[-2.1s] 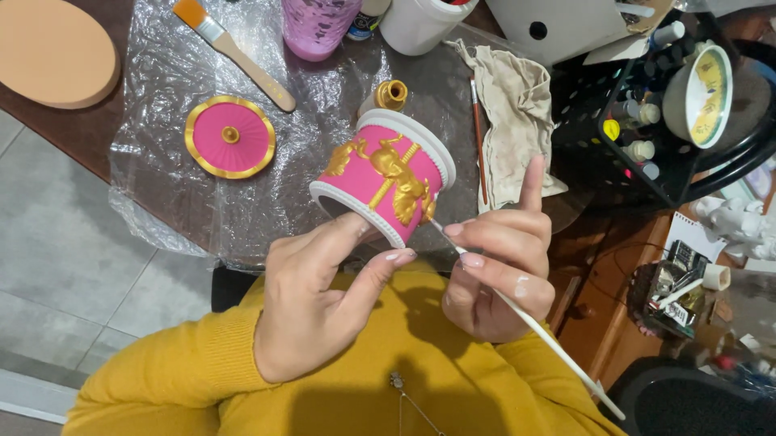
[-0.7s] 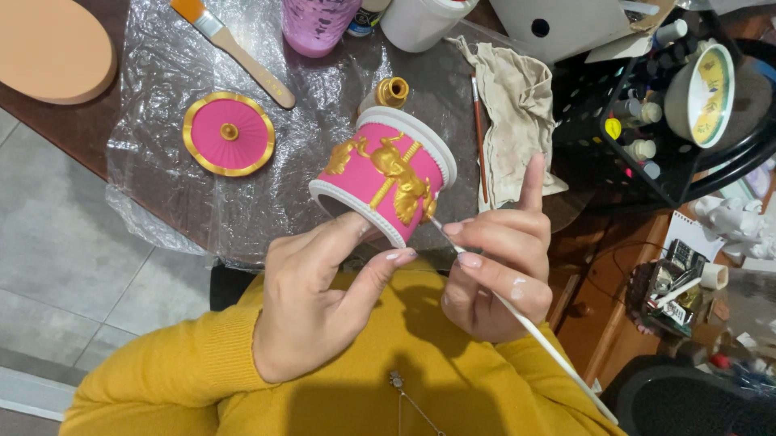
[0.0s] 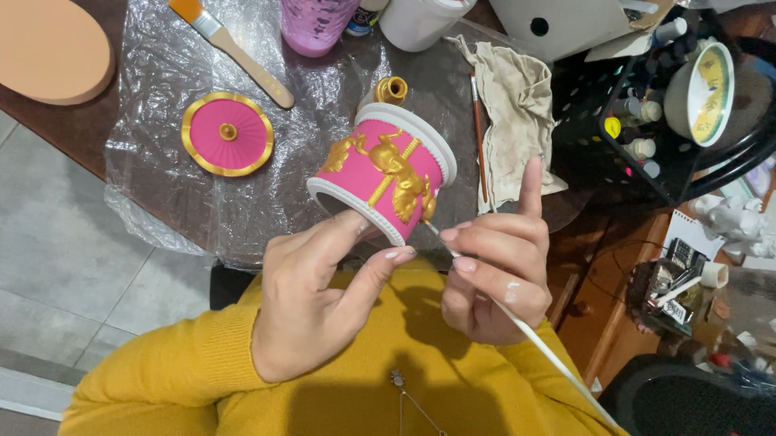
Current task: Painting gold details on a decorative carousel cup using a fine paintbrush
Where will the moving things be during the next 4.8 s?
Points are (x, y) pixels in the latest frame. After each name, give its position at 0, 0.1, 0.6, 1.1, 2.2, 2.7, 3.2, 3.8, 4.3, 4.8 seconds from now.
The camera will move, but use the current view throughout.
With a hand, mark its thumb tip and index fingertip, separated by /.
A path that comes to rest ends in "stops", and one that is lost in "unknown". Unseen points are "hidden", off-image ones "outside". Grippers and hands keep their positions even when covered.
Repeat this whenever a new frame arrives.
pink and gold carousel cup: (382, 173) (382, 173) (385, 165) (357, 180) (355, 177) (362, 179) stops
fine white-handled paintbrush: (526, 328) (528, 328) (604, 320) (516, 187) (529, 197) (459, 285) (462, 282) (464, 287) stops
left hand: (408, 250)/(394, 237) (408, 252)/(396, 236) (397, 241)/(394, 202) (307, 209)/(331, 172) (320, 212)/(332, 169) (335, 217)/(348, 178) (339, 221)/(345, 175) (341, 226)/(342, 181) (347, 226)/(348, 186) (347, 224)/(349, 183)
right hand: (462, 280)/(463, 270) (474, 275)/(471, 271) (541, 291)/(557, 279) (472, 184)/(475, 175) (490, 175)/(489, 177) (435, 278)/(440, 263) (441, 277)/(442, 261) (436, 281)/(438, 266) (437, 280)/(441, 265) (446, 274)/(442, 265)

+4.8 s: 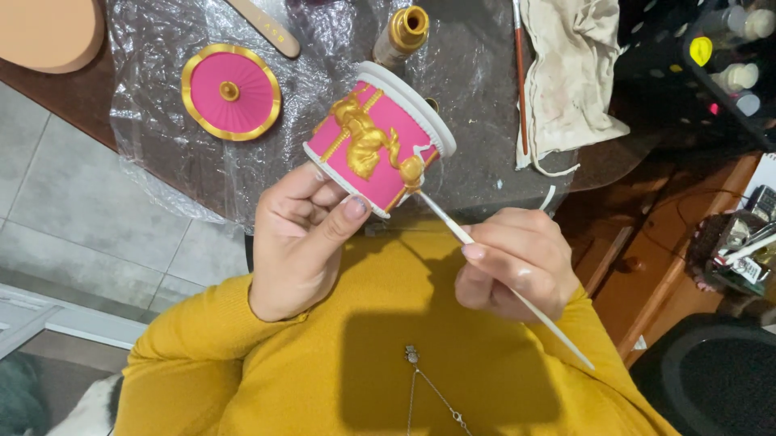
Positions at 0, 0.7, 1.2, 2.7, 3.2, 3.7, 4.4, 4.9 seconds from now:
pink and gold carousel cup: (378, 140) (382, 149) (381, 150) (391, 186) (386, 185) (383, 188) (388, 185) (381, 191)
fine white-handled paintbrush: (504, 279) (519, 265) (521, 272) (518, 139) (491, 148) (484, 178) (565, 183) (531, 201)
left hand: (363, 204)/(368, 151) (352, 208)/(364, 152) (349, 211)/(364, 166) (394, 246)/(334, 167) (392, 246)/(334, 164) (395, 236)/(332, 165) (397, 233)/(343, 170) (389, 251)/(354, 183)
right hand: (479, 261)/(476, 249) (502, 260)/(502, 250) (497, 259)/(492, 255) (501, 135)/(483, 126) (476, 139)/(461, 137) (476, 169)/(458, 162) (517, 164)/(535, 170) (461, 202)/(457, 200)

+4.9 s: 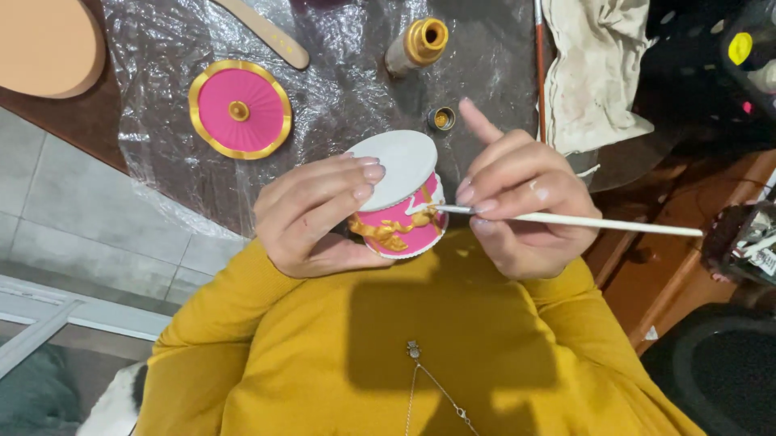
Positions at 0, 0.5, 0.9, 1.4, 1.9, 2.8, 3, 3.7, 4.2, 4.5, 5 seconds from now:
fine white-handled paintbrush: (564, 220) (545, 228) (551, 262) (543, 266) (540, 265) (542, 263) (541, 265) (544, 258) (544, 263) stops
left hand: (402, 259)/(365, 190) (401, 261)/(363, 187) (392, 253)/(371, 198) (383, 256)/(374, 199) (386, 255)/(373, 200) (384, 256)/(373, 202) (388, 255)/(373, 200) (382, 255)/(374, 200) stops
right hand: (483, 217)/(479, 214) (458, 212)/(458, 213) (463, 231)/(466, 231) (455, 229)/(463, 232) (456, 230)/(459, 231) (456, 227)/(462, 230) (454, 231)/(457, 233) (452, 225)/(461, 232) (452, 228)/(456, 235) stops

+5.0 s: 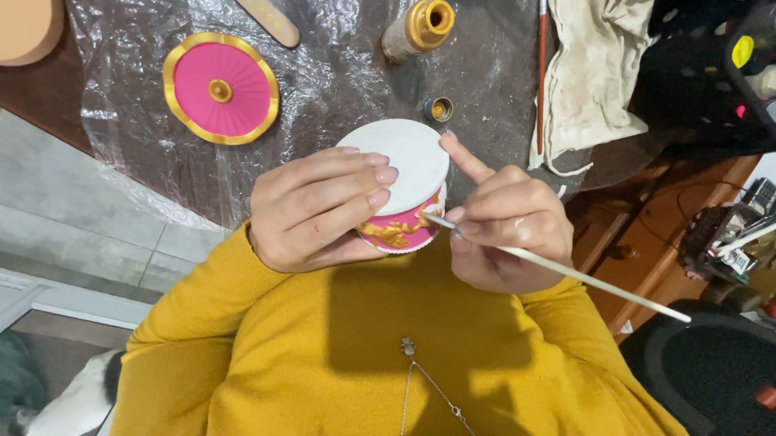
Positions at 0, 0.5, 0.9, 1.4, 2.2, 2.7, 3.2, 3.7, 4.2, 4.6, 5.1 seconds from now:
pink and gold carousel cup: (395, 187) (393, 188) (395, 193) (374, 243) (370, 251) (371, 249) (372, 249) (367, 251) stops
fine white-handled paintbrush: (555, 266) (555, 263) (567, 252) (575, 205) (565, 223) (564, 222) (565, 221) (568, 250) (566, 247) stops
left hand: (385, 252)/(380, 197) (384, 252)/(380, 197) (392, 253)/(382, 189) (397, 289)/(383, 198) (385, 293)/(394, 214) (380, 289)/(394, 212) (385, 290)/(395, 212) (370, 290)/(400, 215) (366, 286)/(393, 218) (369, 291)/(401, 214) (369, 287)/(399, 216)
right hand: (459, 233)/(460, 234) (459, 229)/(460, 233) (481, 226)/(479, 229) (472, 222)/(473, 216) (457, 239)/(457, 231) (458, 240)/(452, 232) (455, 235)/(449, 231) (450, 241)/(449, 247) (451, 241)/(446, 241) stops

